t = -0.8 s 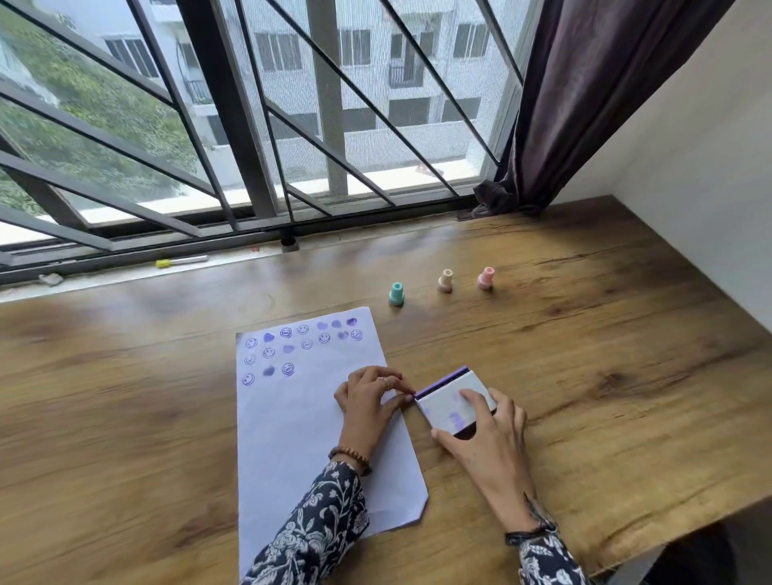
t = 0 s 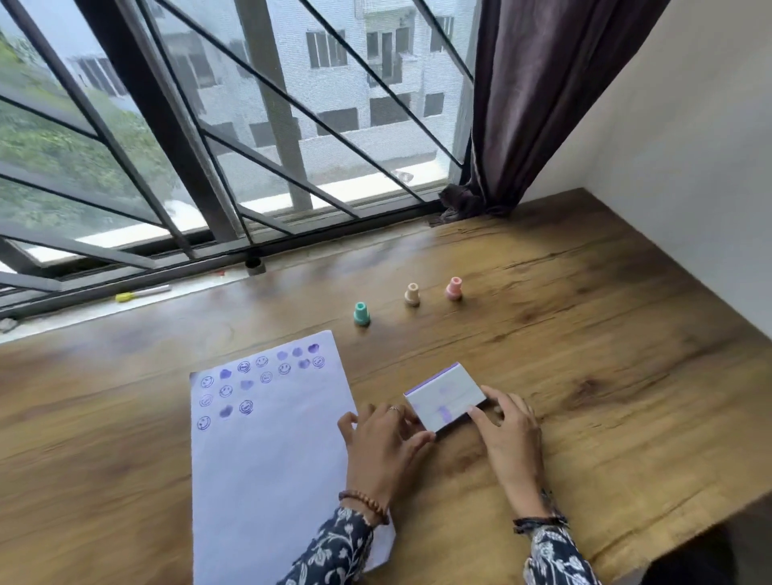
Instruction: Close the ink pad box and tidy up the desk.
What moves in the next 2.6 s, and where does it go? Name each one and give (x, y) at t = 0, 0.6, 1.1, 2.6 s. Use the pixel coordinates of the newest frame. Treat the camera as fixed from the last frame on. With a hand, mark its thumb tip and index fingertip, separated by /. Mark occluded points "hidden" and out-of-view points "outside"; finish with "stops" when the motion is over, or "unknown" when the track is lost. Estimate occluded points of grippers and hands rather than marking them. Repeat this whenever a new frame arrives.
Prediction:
white and purple ink pad box: (445, 398) (520, 311) stops
white paper sheet with purple stamps: (277, 464) (277, 464) (277, 464) (290, 449)
left hand: (435, 424)/(416, 418) (508, 329)/(499, 326) (473, 368)/(474, 359) (283, 539)/(260, 467)
right hand: (471, 411)/(480, 389) (542, 321)/(547, 311) (495, 370)/(501, 349) (331, 472)/(335, 429)

